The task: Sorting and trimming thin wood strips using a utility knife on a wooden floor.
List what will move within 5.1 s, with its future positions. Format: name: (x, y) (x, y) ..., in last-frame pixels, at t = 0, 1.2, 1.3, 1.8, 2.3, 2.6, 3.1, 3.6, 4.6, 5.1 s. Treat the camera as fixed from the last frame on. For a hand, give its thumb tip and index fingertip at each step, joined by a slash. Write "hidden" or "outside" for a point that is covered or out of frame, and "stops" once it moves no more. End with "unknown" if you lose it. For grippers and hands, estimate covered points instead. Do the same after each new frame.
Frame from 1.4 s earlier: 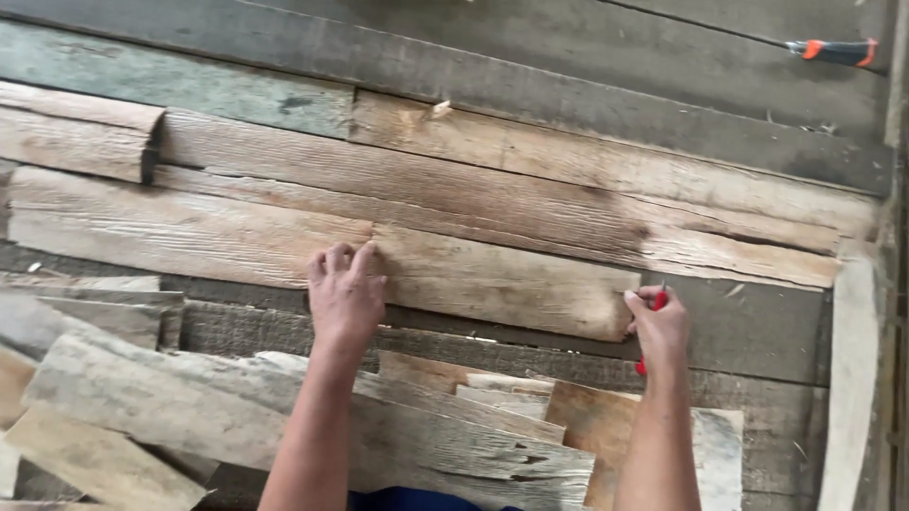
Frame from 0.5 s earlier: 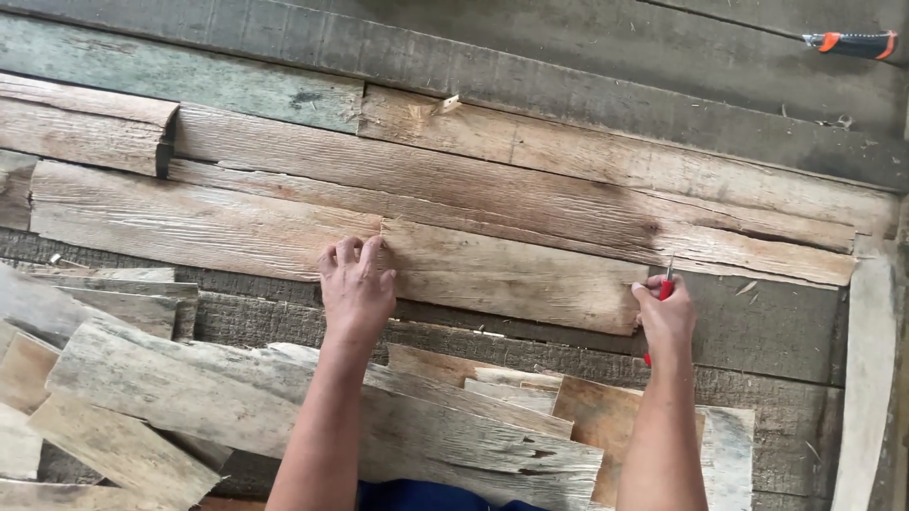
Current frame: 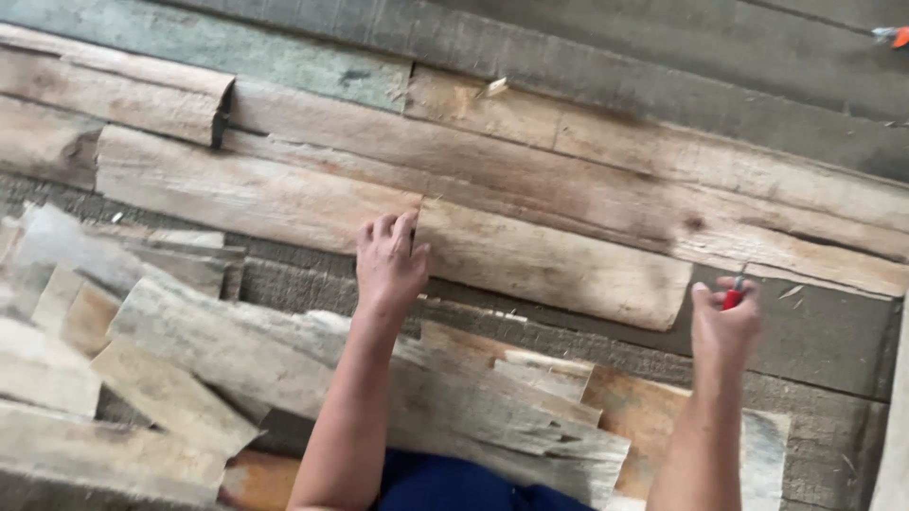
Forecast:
red utility knife: (731, 298) outside outside (844, 485) (810, 427) (854, 437) (900, 465) (679, 426) (675, 396) (685, 402)
tan wood strip: (554, 265) (554, 265) (554, 265) (554, 265) (554, 265) (516, 306) (499, 450) (520, 475) stops
long grey cracked wood strip: (376, 390) outside outside outside outside outside outside (696, 364) (586, 324) (582, 325)
left hand: (422, 251)/(412, 213) outside/(632, 496) outside/(669, 490) (702, 421)/(742, 388) (638, 334)/(638, 287) (617, 324)/(648, 293) outside/(718, 504) (500, 362)/(506, 361) (442, 320)/(439, 316) (442, 323)/(435, 320)
right hand: (696, 294)/(716, 286) (834, 507)/outside (865, 509)/outside (868, 449)/(866, 454) (832, 396)/(825, 396) (876, 408)/(873, 406) outside (711, 391)/(704, 390) (692, 369)/(689, 372) (707, 373)/(701, 376)

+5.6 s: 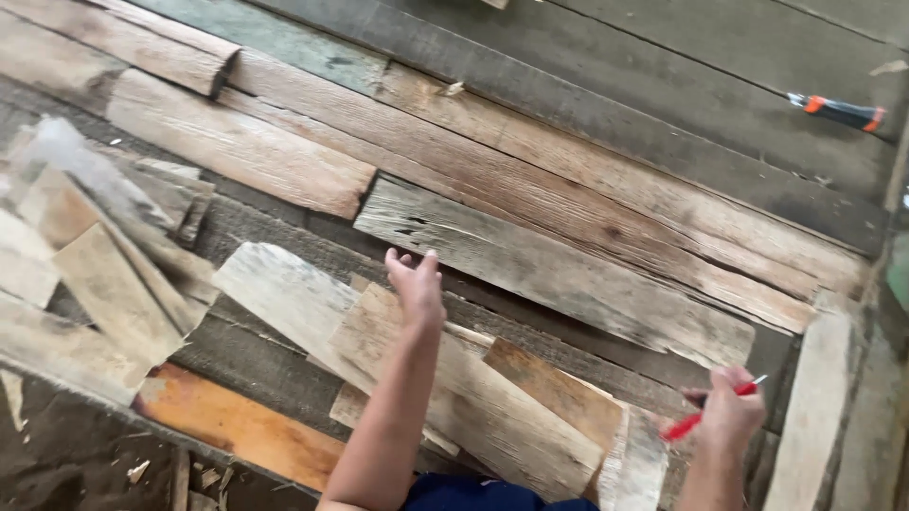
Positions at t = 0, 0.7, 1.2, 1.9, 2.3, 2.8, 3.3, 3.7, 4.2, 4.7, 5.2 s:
red utility knife: (707, 412) (742, 375) (743, 375) (751, 382) (767, 393) (779, 415) (717, 379) (684, 369) (676, 415) (672, 462) (669, 398)
long grey cracked wood strip: (554, 274) (551, 273) (552, 264) (555, 248) (562, 245) (574, 246) (586, 220) stops
left hand: (433, 254)/(398, 246) (513, 264)/(494, 226) (513, 259)/(492, 222) (518, 258)/(495, 221) (528, 266)/(506, 225) (534, 277)/(518, 229) (664, 347)/(676, 304) (658, 350)/(669, 310) (656, 355)/(666, 308) (653, 357)/(663, 312) (648, 356)/(661, 311)
right hand: (720, 374)/(727, 376) (714, 357)/(738, 383) (714, 363)/(735, 381) (720, 363)/(750, 387) (733, 374)/(770, 395) (735, 391)/(787, 416) (721, 347)/(721, 363) (688, 326)/(691, 337) (681, 346)/(679, 357) (670, 379)/(677, 397) (678, 324)/(680, 335)

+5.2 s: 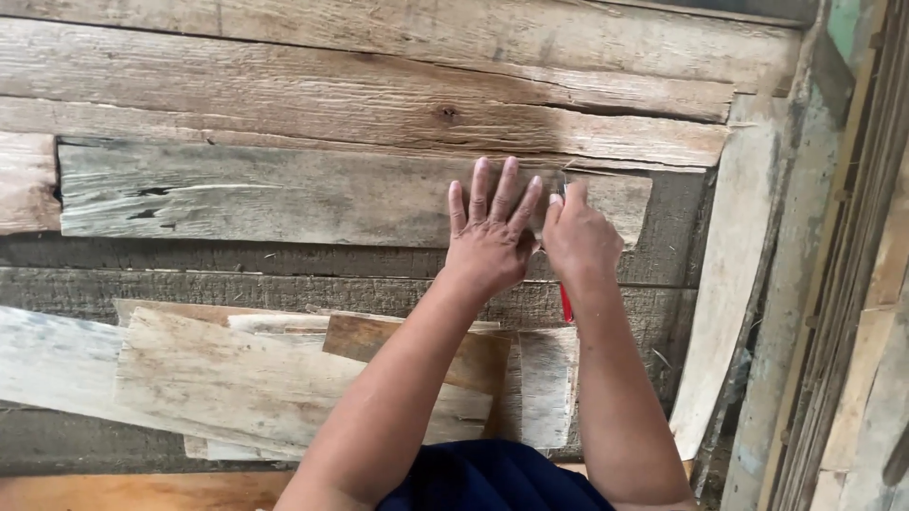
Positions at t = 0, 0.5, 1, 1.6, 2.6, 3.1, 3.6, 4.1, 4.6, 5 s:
red utility knife: (565, 291) (565, 274) (586, 349) (651, 252) (585, 306) (568, 183) (562, 285) (566, 307) (499, 358) (573, 403)
tan wood strip: (295, 386) (295, 386) (295, 386) (295, 386) (295, 386) (295, 386) (295, 386) (295, 386) (306, 392) (379, 277)
small squarish wood offcut: hidden hidden hidden (601, 180) (600, 318) stops
left hand: (534, 244)/(535, 182) (525, 221)/(529, 163) (530, 225)/(536, 159) (530, 208)/(540, 155) (525, 239)/(532, 176) (524, 233)/(529, 170) (517, 226)/(522, 162) (508, 218)/(520, 159) (318, 324)/(332, 297) (338, 426)/(305, 396)
right hand: (558, 198)/(563, 204) (545, 197)/(560, 197) (580, 258)/(587, 261) (637, 213)/(649, 214) (576, 260)/(583, 254) (563, 189)/(577, 183) (552, 221)/(561, 220) (538, 316)/(552, 315) (472, 394)/(489, 367) (533, 389)/(545, 369)

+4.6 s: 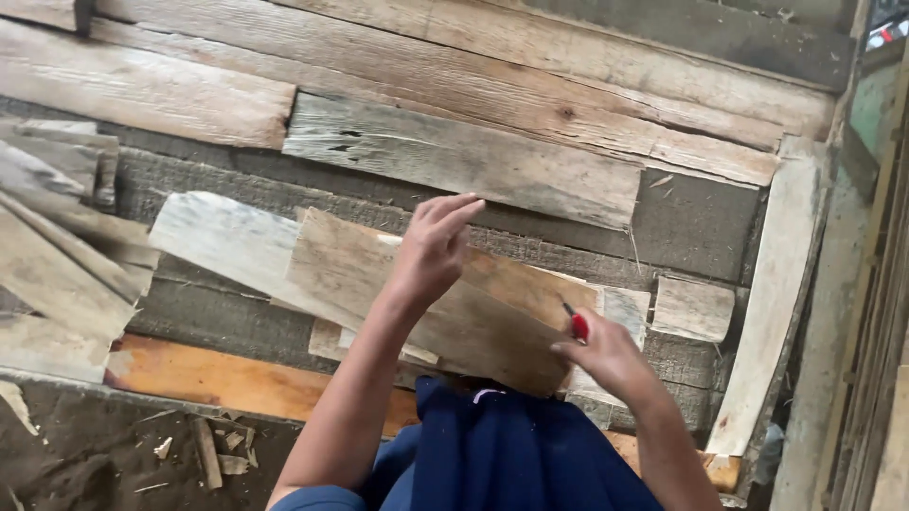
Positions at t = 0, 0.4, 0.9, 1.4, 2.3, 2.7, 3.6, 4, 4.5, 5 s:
red utility knife: (578, 325) (644, 368) (614, 376) (404, 304) (720, 396) (737, 329) (706, 298) (714, 300) (748, 333) (723, 261)
tan wood strip: (426, 301) (510, 211) (491, 330) (446, 308) stops
whitish wood strip: (253, 253) (253, 253) (296, 297) (276, 292) (767, 342) (781, 276) (728, 223) (729, 222) (743, 221) (725, 220)
left hand: (467, 226)/(487, 201) (469, 291)/(450, 265) (429, 341)/(393, 311) (310, 343)/(268, 336) (583, 311)/(615, 283) (570, 257)/(580, 213) (590, 240)/(600, 204) (592, 240)/(602, 204) (599, 248)/(615, 208) (661, 261)/(681, 214)
right hand: (550, 351)/(566, 338) (609, 348)/(619, 337) (591, 389)/(598, 376) (393, 331)/(404, 295) (741, 357)/(749, 366) (771, 299)/(770, 302) (724, 265)/(728, 274) (731, 267)/(733, 277) (765, 290)/(757, 305) (719, 249)/(719, 257)

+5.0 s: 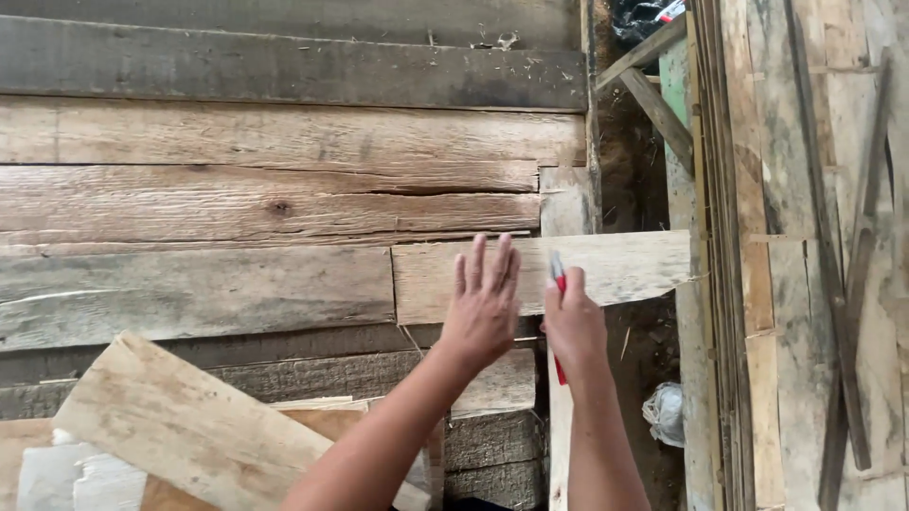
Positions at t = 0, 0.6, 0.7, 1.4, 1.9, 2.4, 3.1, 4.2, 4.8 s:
red utility knife: (560, 295) (543, 267) (539, 265) (538, 342) (564, 328) (540, 272) (533, 337) (531, 293) (604, 287)
left hand: (504, 307)/(512, 253) (519, 314)/(520, 263) (519, 313)/(518, 262) (525, 314)/(513, 263) (524, 307)/(517, 258) (519, 305)/(514, 256) (519, 300)/(508, 248) (510, 275)/(503, 225) (506, 269)/(499, 221)
right hand: (553, 286)/(556, 289) (541, 277)/(547, 284) (538, 277)/(547, 282) (541, 352)/(548, 358) (554, 306)/(567, 312) (538, 275)/(547, 280) (539, 350)/(544, 354) (536, 295)/(536, 297) (620, 245)/(620, 255)

